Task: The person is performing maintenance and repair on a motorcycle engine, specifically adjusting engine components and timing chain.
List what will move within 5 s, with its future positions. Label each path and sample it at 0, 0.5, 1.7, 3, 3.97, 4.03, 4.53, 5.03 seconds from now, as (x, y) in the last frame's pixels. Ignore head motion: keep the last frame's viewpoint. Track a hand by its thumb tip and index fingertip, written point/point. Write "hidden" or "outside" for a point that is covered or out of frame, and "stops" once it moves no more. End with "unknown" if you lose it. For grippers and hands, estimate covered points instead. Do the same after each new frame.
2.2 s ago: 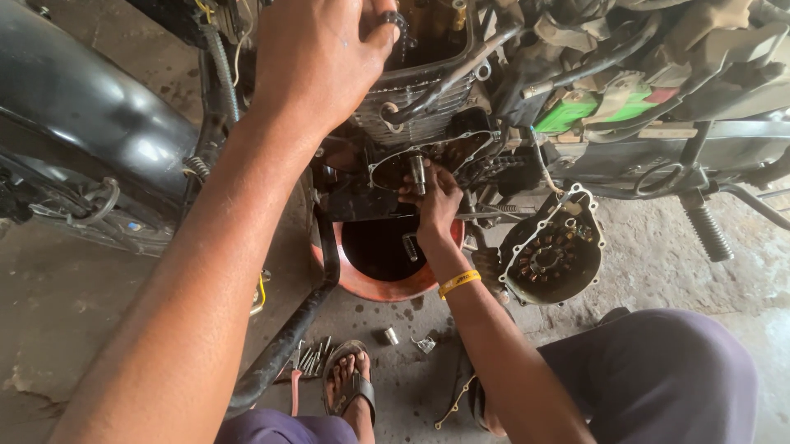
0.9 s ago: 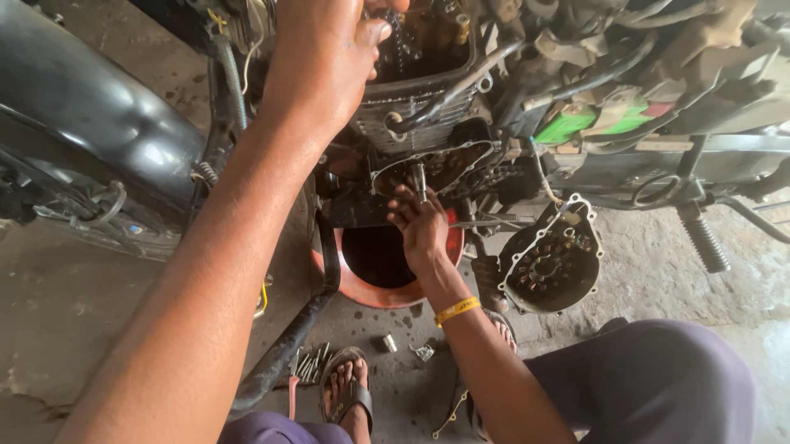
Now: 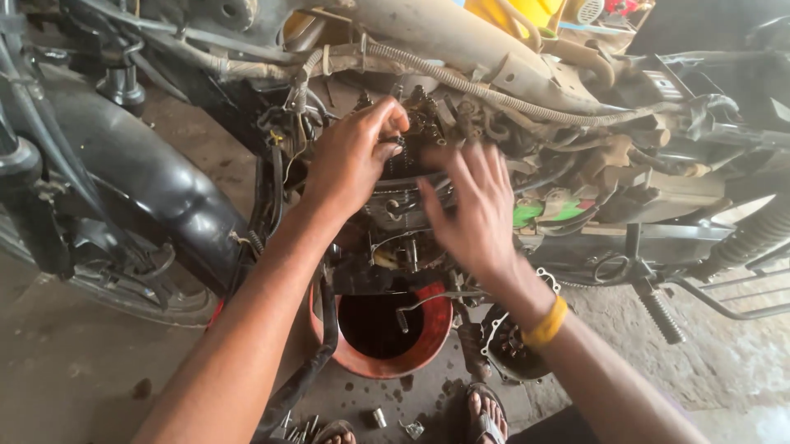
left hand: (399, 148)/(399, 124) (387, 143)/(395, 129) (374, 143)/(399, 116) (386, 126)/(403, 113) (392, 128)/(398, 113) (390, 128)/(399, 112) (392, 133)/(401, 122) (398, 135)/(400, 127)
right hand: (426, 186)/(433, 161) (410, 162)/(410, 129) (410, 152)/(417, 130) (419, 254)/(410, 239) (435, 257)/(415, 253) (428, 262)/(412, 247) (392, 250)/(421, 236) (387, 245)/(402, 240)

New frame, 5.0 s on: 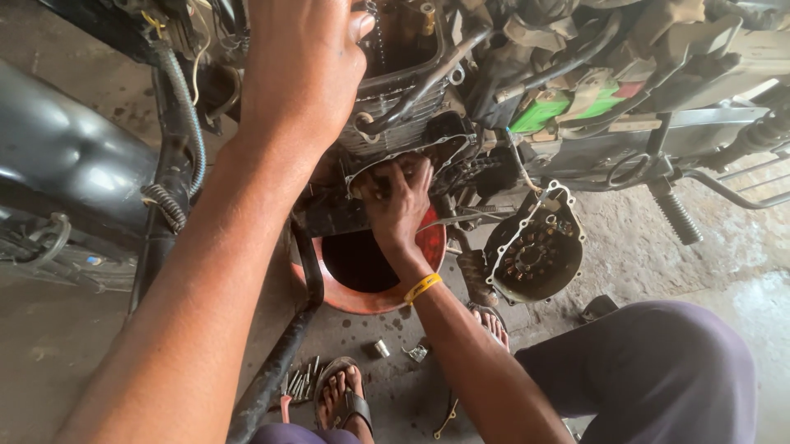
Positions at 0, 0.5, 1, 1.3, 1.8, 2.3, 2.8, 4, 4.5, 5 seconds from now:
timing chain: (378, 32) (374, 36) (371, 37) (370, 38) (370, 36) (370, 33) (374, 40) (337, 29) (356, 34) (356, 43)
left hand: (352, 21)/(351, 5) (345, 20)/(347, 12) (342, 26)/(345, 11) (339, 24)/(347, 7) (344, 20)/(342, 4) (344, 18)/outside (342, 20)/(341, 21) (300, 42)/outside (309, 22)/outside (304, 39)/outside
right hand: (363, 180)/(381, 172) (362, 185)/(379, 172) (361, 188)/(378, 172) (361, 191)/(377, 172) (374, 181)/(393, 171) (360, 233)/(382, 189) (356, 228)/(383, 174) (355, 64)/(365, 21) (376, 57)/(376, 32) (368, 56)/(373, 20)

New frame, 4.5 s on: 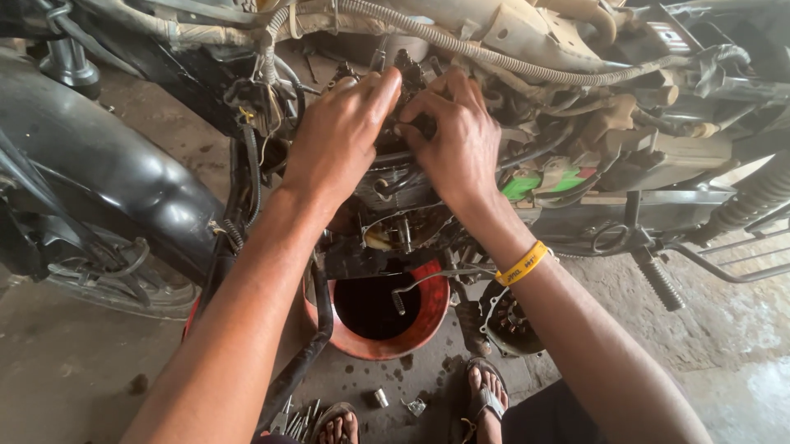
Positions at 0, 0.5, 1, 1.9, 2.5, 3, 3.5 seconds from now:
timing chain: (396, 117) (395, 123) (388, 117) (390, 103) (389, 100) (393, 94) (376, 84)
left hand: (365, 108)/(389, 81) (358, 118)/(393, 80) (353, 106)/(373, 89) (371, 93)/(377, 83) (383, 112)/(373, 89) (390, 106)/(371, 81) (375, 72)/(377, 64)
right hand: (409, 132)/(411, 117) (403, 132)/(409, 110) (406, 126)/(406, 109) (401, 119)/(410, 95) (400, 119)/(404, 86) (410, 110)/(405, 83) (566, 232)/(541, 207)

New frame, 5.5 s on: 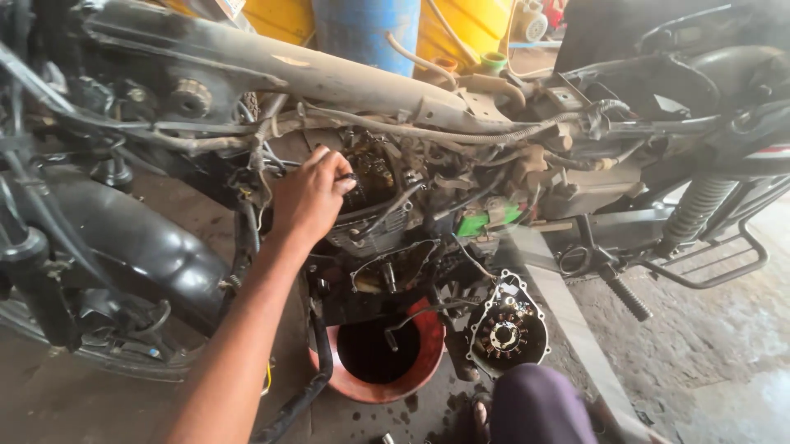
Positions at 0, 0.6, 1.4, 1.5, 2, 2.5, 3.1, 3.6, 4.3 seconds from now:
steel T-handle socket wrench: (570, 327) (400, 266) (372, 227) (371, 226) (340, 208) (331, 154) (347, 178) stops
left hand: (354, 178)/(342, 172) (356, 182)/(346, 177) (351, 185)/(345, 181) (351, 182)/(345, 181) (347, 182)/(348, 175) (334, 180)/(343, 168) (352, 188)/(344, 179) (438, 249)/(435, 243) (365, 303)/(371, 284)
right hand: (522, 428)/(510, 376) (437, 321)/(417, 296) (392, 268)/(388, 246) (393, 242)/(383, 234) (347, 184)/(359, 190) (334, 160)/(343, 165) (414, 226)/(411, 223) (388, 302)/(388, 288) (395, 319)/(385, 298)

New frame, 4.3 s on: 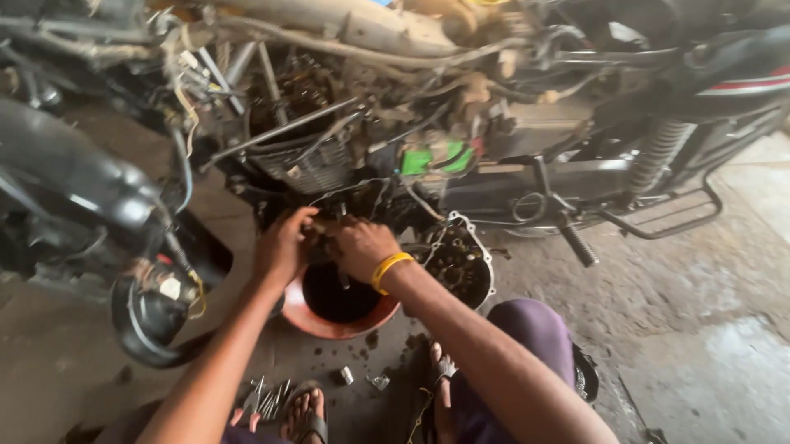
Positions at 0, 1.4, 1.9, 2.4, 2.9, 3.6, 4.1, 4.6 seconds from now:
left hand: (306, 232)/(314, 212) (325, 212)/(312, 187) (323, 216)/(312, 182) (334, 219)/(316, 183) (335, 223)/(317, 185) outside outside outside
right hand: (330, 249)/(323, 227) (351, 267)/(350, 260) (350, 270)/(350, 262) (349, 270)/(347, 260) (371, 274)/(362, 253) (381, 290)/(338, 261) (423, 268)/(392, 244) (415, 235)/(401, 220)

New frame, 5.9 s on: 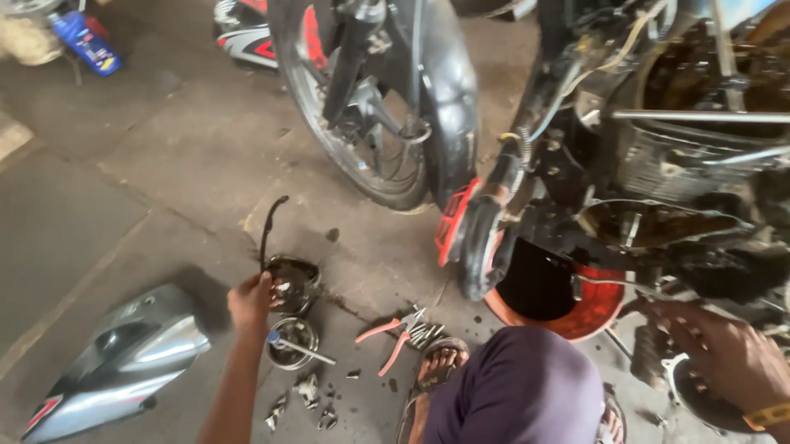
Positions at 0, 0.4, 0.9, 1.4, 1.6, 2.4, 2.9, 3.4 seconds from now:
curved black chain guide: (265, 241) (397, 360) (707, 334) (688, 273) (671, 278) (664, 271) (661, 265) (670, 261)
left hand: (267, 276)/(269, 275) (391, 364)/(410, 353) (666, 399)/(644, 380) (683, 267)/(671, 248) (687, 257)/(665, 231) (677, 267)/(661, 221) (688, 252)/(677, 245) (697, 229)/(684, 228)
right hand: (672, 330)/(657, 310) (699, 336)/(665, 302) (700, 367)/(689, 370) (702, 308)/(714, 312) (693, 306)/(706, 309) (684, 279)/(692, 274) (672, 275)/(666, 264) (681, 286)/(692, 270)

